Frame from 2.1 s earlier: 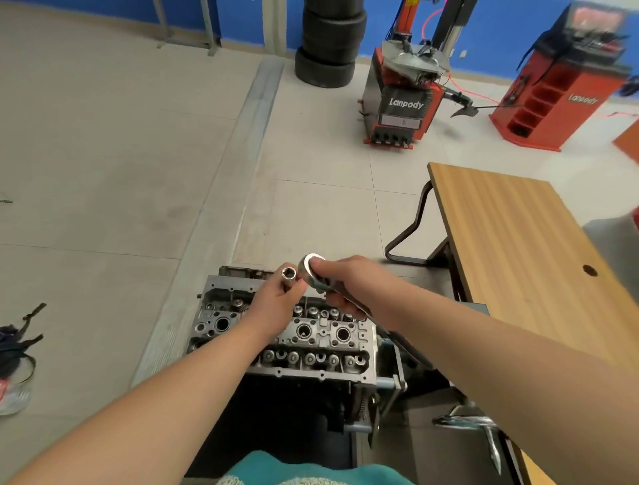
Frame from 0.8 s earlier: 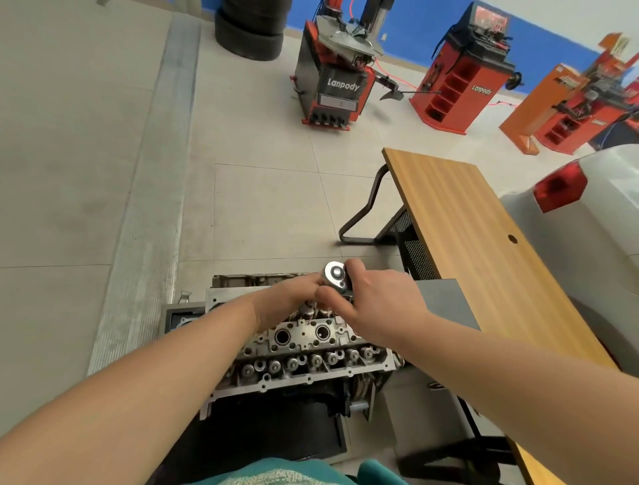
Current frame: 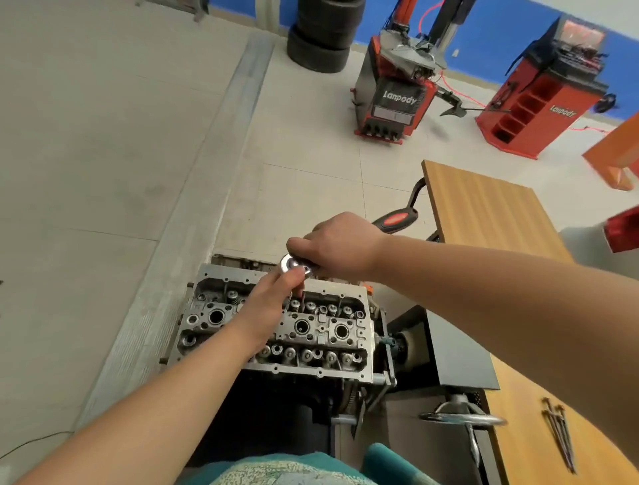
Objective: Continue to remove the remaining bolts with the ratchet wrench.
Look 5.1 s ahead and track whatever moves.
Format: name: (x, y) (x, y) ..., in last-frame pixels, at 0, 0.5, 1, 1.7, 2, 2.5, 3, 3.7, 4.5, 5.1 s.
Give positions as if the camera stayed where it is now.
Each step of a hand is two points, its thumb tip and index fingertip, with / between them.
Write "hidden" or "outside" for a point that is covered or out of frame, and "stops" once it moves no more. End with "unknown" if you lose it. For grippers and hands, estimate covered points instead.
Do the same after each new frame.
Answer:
ratchet wrench with red and black handle: (349, 241) (302, 267) (333, 212) (362, 325) (408, 326) (445, 348) (436, 324) (431, 316) (421, 301) (421, 301)
left hand: (300, 268)/(305, 286) (293, 287)/(302, 277) (300, 287)/(305, 277) (306, 282)/(314, 273) (302, 284)/(305, 280) (297, 285)/(302, 280) (301, 284)/(303, 280) (299, 284)/(301, 276) (294, 291)/(301, 291) (295, 300)/(301, 289)
right hand: (300, 262)/(299, 247) (319, 268)/(293, 248) (317, 254)/(289, 256) (307, 253)/(300, 252) (367, 259)/(369, 243) (460, 336)/(440, 304) (451, 326)/(436, 296) (348, 258)/(345, 248) (285, 260)/(310, 266) (286, 264)/(308, 264)

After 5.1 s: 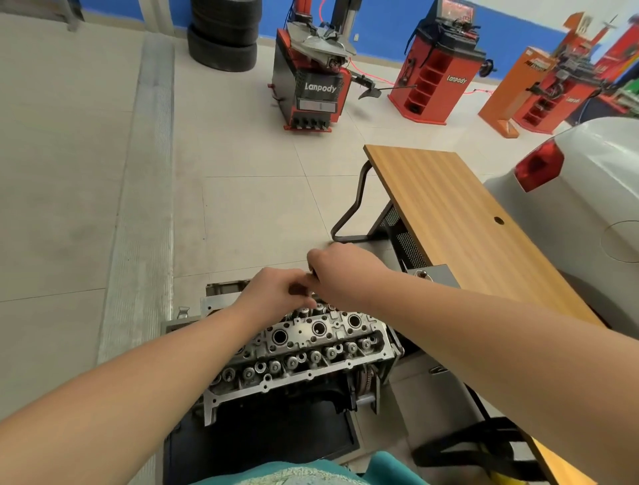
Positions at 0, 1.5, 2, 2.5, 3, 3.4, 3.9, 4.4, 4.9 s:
right hand: (304, 275)/(321, 269) (314, 280)/(318, 273) (325, 280)/(315, 275) (319, 281)/(323, 274) (331, 281)/(313, 279) (326, 277)/(316, 274) (325, 283)/(310, 285) (302, 278)/(312, 264) (306, 270)/(321, 269)

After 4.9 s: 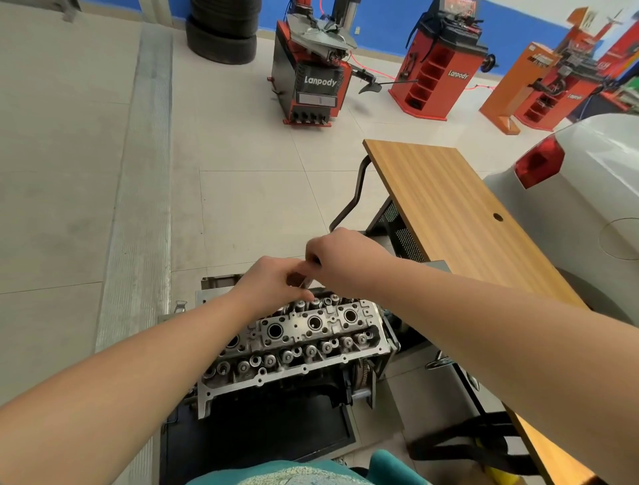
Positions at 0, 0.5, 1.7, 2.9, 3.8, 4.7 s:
left hand: (312, 298)/(309, 287) (313, 295)/(321, 288) (311, 297)/(313, 284) (291, 289)/(314, 286) (304, 298)/(314, 288) (304, 299)/(303, 291)
right hand: (301, 264)/(317, 263) (311, 264)/(319, 261) (308, 263)/(305, 260) (313, 269)/(312, 266) (314, 269)/(310, 277) (299, 278)/(287, 260)

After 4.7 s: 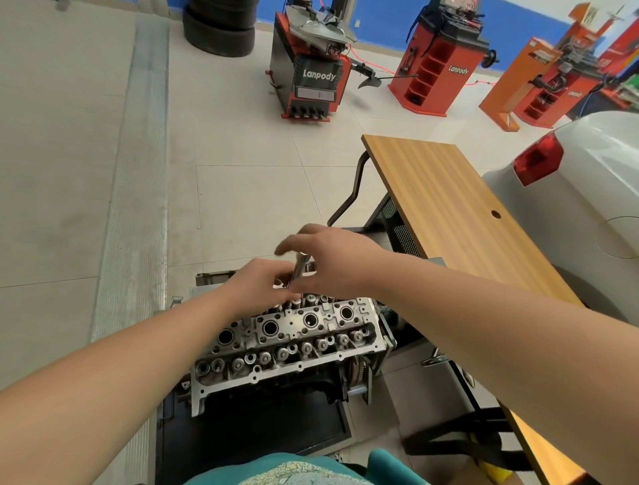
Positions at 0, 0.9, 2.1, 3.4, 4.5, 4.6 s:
ratchet wrench with red and black handle: hidden hidden (431, 286) (396, 323) (288, 287) (282, 282)
chrome socket extension bar: (298, 270) (339, 256) (337, 280) (329, 309) (253, 303) (246, 302)
left hand: (299, 296)/(299, 288) (288, 320)/(291, 296) (349, 281)/(346, 295) (333, 310)/(325, 326) (237, 343)/(198, 301) (229, 355)/(183, 314)
right hand: (293, 275)/(282, 257) (347, 232)/(338, 226) (430, 296)/(439, 277) (370, 279)/(378, 316) (260, 303)/(278, 287) (254, 299)/(270, 286)

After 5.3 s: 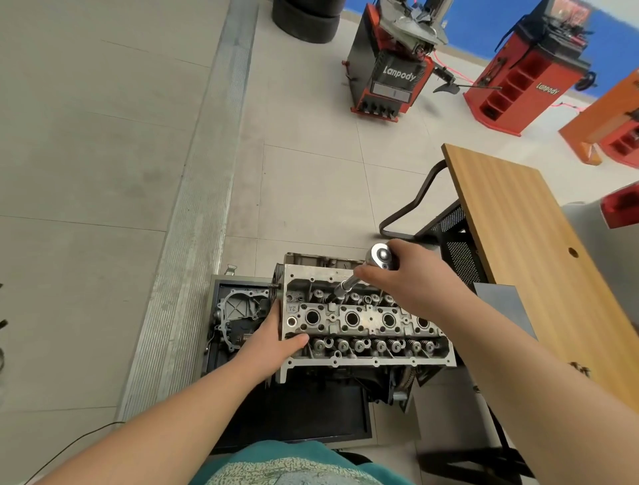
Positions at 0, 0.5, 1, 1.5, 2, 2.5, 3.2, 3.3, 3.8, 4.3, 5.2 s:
ratchet wrench with red and black handle: (383, 258) (380, 258) (423, 338) (441, 328) (438, 314) (413, 237) (397, 209) (383, 204) (434, 311) (463, 297) (487, 306)
chrome socket extension bar: (350, 283) (355, 279) (375, 280) hidden hidden hidden (372, 276) (365, 274) (346, 275) (348, 275) (347, 280)
left hand: (309, 334)/(292, 295) (340, 296)/(335, 258) (389, 251)/(399, 249) (414, 302)/(406, 269) (397, 296)/(402, 258) (378, 281)/(385, 238) (359, 278)/(375, 271) (356, 278)/(371, 269) (363, 281)/(370, 256) (358, 281)/(364, 277) (353, 277)/(354, 274)
right hand: (355, 264)/(381, 265) (384, 274)/(385, 263) (387, 302)/(385, 312) (459, 340)/(443, 359) (449, 327)/(446, 347) (431, 235)/(397, 237) (390, 257)/(358, 259) (387, 253)/(357, 255) (377, 255)/(364, 260) (442, 264)/(438, 237) (500, 305)/(486, 276)

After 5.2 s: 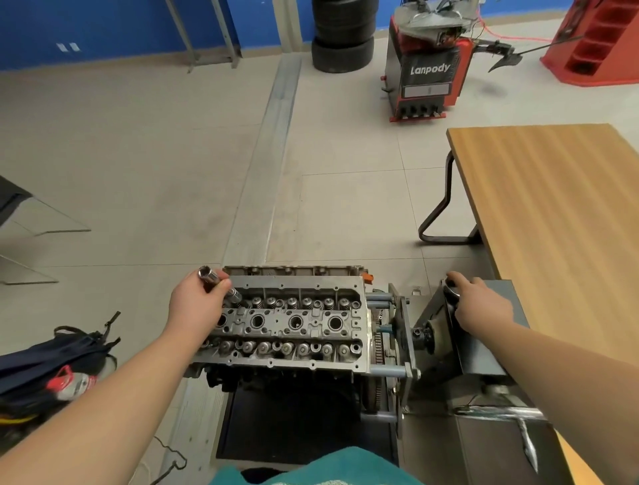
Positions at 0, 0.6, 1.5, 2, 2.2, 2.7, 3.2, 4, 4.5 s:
ratchet wrench with red and black handle: (459, 308) (461, 289) stops
chrome socket extension bar: (217, 283) (221, 280) (210, 269) (217, 270) stops
left hand: (225, 280)/(227, 278) (229, 277)/(230, 278) (219, 284)/(214, 280) (224, 288)/(221, 279) (227, 286)/(219, 285) (225, 287)/(221, 284) (228, 295)/(227, 277) (232, 291)/(223, 279) (230, 286)/(222, 287)
right hand: (469, 305)/(452, 271) (386, 271)/(392, 255) (193, 278)/(197, 263) (197, 263)/(219, 258) (218, 271)/(211, 271) (189, 276)/(203, 266) (204, 262)/(218, 270) (214, 262)/(223, 262) (218, 272)/(204, 277)

